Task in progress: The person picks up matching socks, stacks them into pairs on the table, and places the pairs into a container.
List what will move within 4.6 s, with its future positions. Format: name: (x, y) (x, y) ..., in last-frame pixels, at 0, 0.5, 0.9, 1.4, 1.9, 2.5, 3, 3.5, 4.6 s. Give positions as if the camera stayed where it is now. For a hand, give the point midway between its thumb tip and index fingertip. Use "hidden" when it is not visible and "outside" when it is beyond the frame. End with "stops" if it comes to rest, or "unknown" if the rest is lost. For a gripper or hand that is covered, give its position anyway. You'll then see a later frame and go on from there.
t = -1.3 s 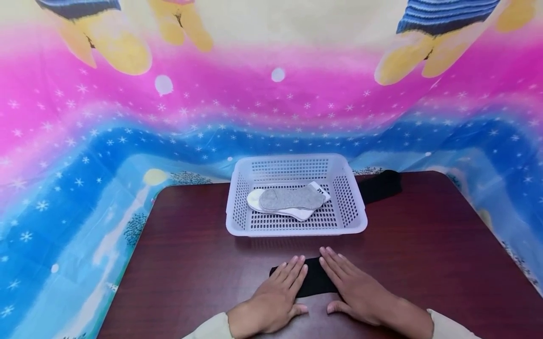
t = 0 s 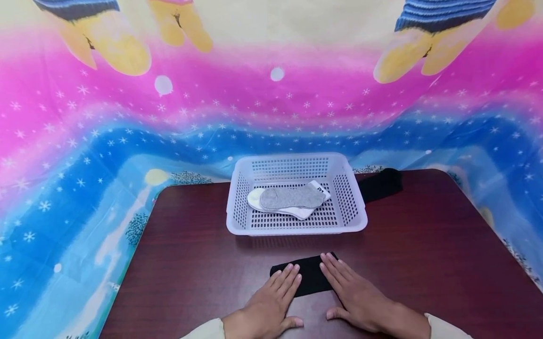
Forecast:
black ankle sock: (379, 185) (379, 185) (379, 185) (379, 185) (379, 185) (379, 185) (379, 185) (381, 181) (386, 197)
left hand: (306, 301) (305, 292) (301, 284) (294, 274) (298, 272) (312, 273) (392, 255) (394, 199) (385, 215)
right hand: (326, 291) (328, 289) (325, 284) (321, 271) (322, 272) (339, 272) (389, 220) (402, 190) (403, 200)

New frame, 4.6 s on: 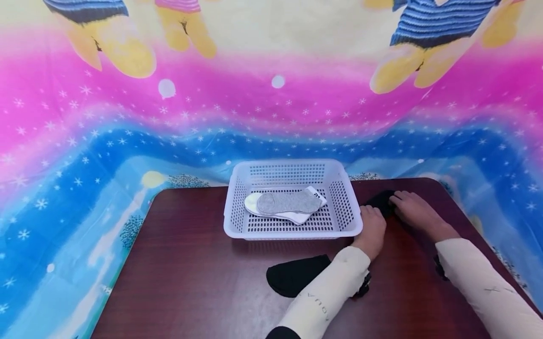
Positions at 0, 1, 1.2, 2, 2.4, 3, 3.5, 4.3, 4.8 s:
black ankle sock: (380, 202) (350, 293) (335, 311) (313, 321) (311, 316) (311, 316) (311, 316) (311, 316) (315, 315)
left hand: (380, 220) (332, 295) (312, 311) (308, 324) (308, 336) (311, 336) (299, 336) (296, 334) (287, 314)
right hand: (397, 206) (374, 272) (360, 293) (319, 317) outside (322, 336) outside outside (347, 310)

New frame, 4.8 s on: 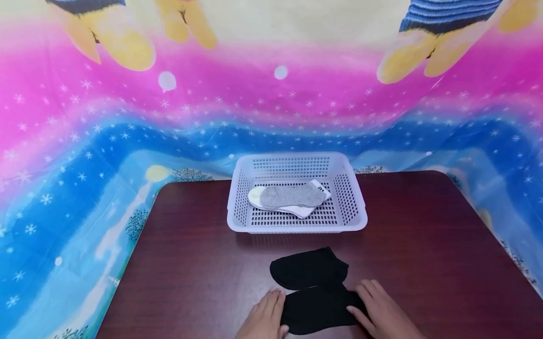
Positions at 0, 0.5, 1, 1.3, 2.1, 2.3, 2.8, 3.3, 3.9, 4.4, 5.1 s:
black ankle sock: (318, 309) (321, 312) (316, 300) (313, 280) (309, 268) stops
left hand: (290, 307) (294, 311) (294, 297) (285, 273) (280, 264) (282, 263) (309, 277) (303, 279) (300, 275) (297, 265) (284, 269)
right hand: (350, 304) (349, 307) (345, 291) (341, 267) (339, 259) (337, 257) (311, 271) (324, 271) (322, 267) (326, 258) (332, 258)

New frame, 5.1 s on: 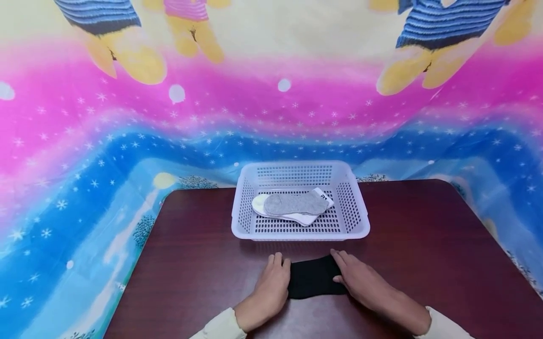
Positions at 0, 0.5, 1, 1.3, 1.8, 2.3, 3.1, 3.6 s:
black ankle sock: (312, 277) (312, 277) (318, 279) (315, 278) (313, 280) (314, 282) (301, 213) hidden
black ankle sock: (312, 276) (312, 276) (315, 277) (313, 277) (313, 278) (313, 280) (301, 212) hidden
left hand: (287, 275) (289, 275) (288, 275) (287, 273) (291, 270) (291, 269) (271, 200) unknown
right hand: (334, 265) (341, 264) (340, 271) (337, 268) (339, 271) (342, 279) (332, 206) unknown

